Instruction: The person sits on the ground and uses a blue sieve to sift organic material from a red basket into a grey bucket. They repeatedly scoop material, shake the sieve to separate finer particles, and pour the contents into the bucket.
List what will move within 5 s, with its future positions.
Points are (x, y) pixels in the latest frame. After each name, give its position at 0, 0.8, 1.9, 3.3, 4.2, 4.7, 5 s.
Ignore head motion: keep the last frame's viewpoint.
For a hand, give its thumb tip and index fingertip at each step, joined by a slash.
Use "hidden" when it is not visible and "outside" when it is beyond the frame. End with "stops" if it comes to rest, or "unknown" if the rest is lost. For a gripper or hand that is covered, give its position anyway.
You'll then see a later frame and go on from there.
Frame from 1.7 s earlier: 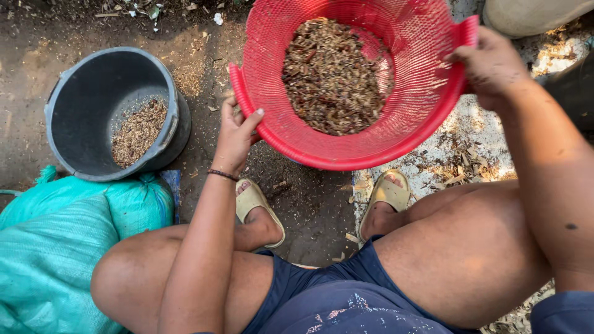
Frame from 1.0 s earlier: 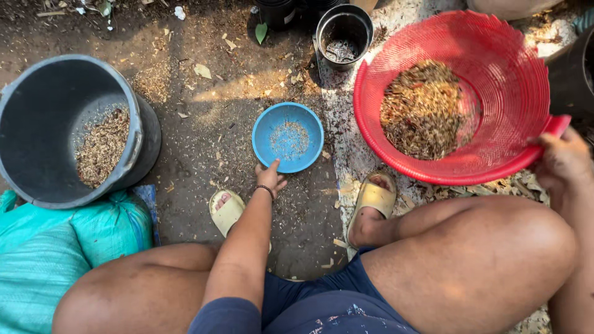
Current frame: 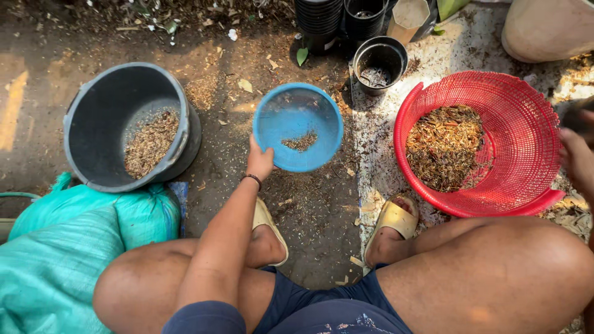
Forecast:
blue plastic sieve: (298, 127) (286, 131) (283, 139) (293, 115) (288, 114) (292, 111) (296, 109)
left hand: (270, 149)/(259, 130) (232, 148)/(261, 134) (236, 142)/(260, 127) (220, 139)/(256, 126) (241, 130)/(267, 120) (239, 131)/(266, 116) (211, 135)/(253, 111)
right hand: (553, 124)/(554, 110) (324, 138)/(324, 132) (322, 145)/(321, 133) (333, 124)/(331, 112) (337, 114)/(337, 91) (348, 114)/(349, 89) (347, 111)/(350, 88)

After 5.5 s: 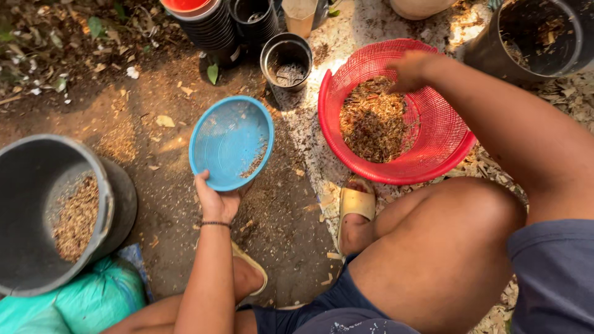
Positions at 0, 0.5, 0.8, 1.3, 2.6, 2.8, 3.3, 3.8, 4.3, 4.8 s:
blue plastic sieve: (231, 143) (263, 149) (265, 147) (265, 144) (332, 117) (355, 118) (353, 125) (323, 121) (320, 111) (328, 108)
left hand: (205, 170)/(218, 156) (233, 161)/(241, 156) (237, 158)/(244, 155) (240, 154)/(247, 151) (297, 125)/(295, 115) (322, 120)/(321, 113) (312, 132)/(320, 132) (285, 132)/(295, 131) (287, 126)/(296, 121) (293, 121)/(302, 118)
right hand: (388, 95)/(386, 68) (372, 99)/(396, 82) (363, 136)/(376, 114) (369, 167)/(353, 128) (409, 98)/(410, 73) (375, 96)/(380, 75) (408, 76)/(405, 74) (354, 121)/(366, 106) (368, 161)/(358, 138) (395, 89)/(387, 74)

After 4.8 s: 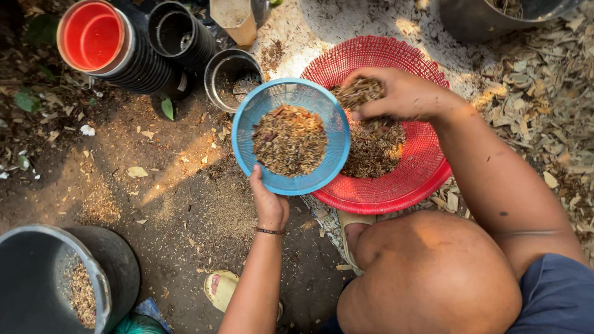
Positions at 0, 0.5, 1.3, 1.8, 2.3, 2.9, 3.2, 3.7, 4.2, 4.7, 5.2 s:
blue plastic sieve: (291, 136) (259, 158) (187, 203) (203, 202) (196, 208) (207, 193) (196, 199) (186, 201) (181, 208) (177, 213) (191, 209)
left hand: (255, 167)/(266, 154) (220, 195)/(233, 173) (167, 269)/(183, 236) (171, 252)/(185, 221) (159, 262)/(174, 226) (168, 238)/(186, 220) (166, 256)/(179, 223) (173, 258)/(185, 222) (142, 262)/(152, 232) (135, 273)/(146, 237) (148, 266)/(161, 231)
right hand: (356, 117)/(343, 96) (293, 122)/(292, 104) (228, 180)/(222, 171) (243, 191)/(233, 178) (236, 187)/(229, 180) (250, 173)/(243, 169) (243, 179)/(233, 172) (232, 187)/(223, 182) (222, 193)/(216, 188) (222, 191)/(216, 192) (230, 185)/(224, 183)

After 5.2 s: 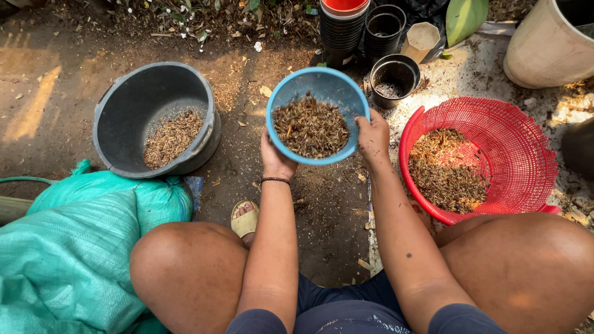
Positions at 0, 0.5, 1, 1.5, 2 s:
blue plastic sieve: (318, 116) (317, 116) (312, 122) (313, 127) (309, 130)

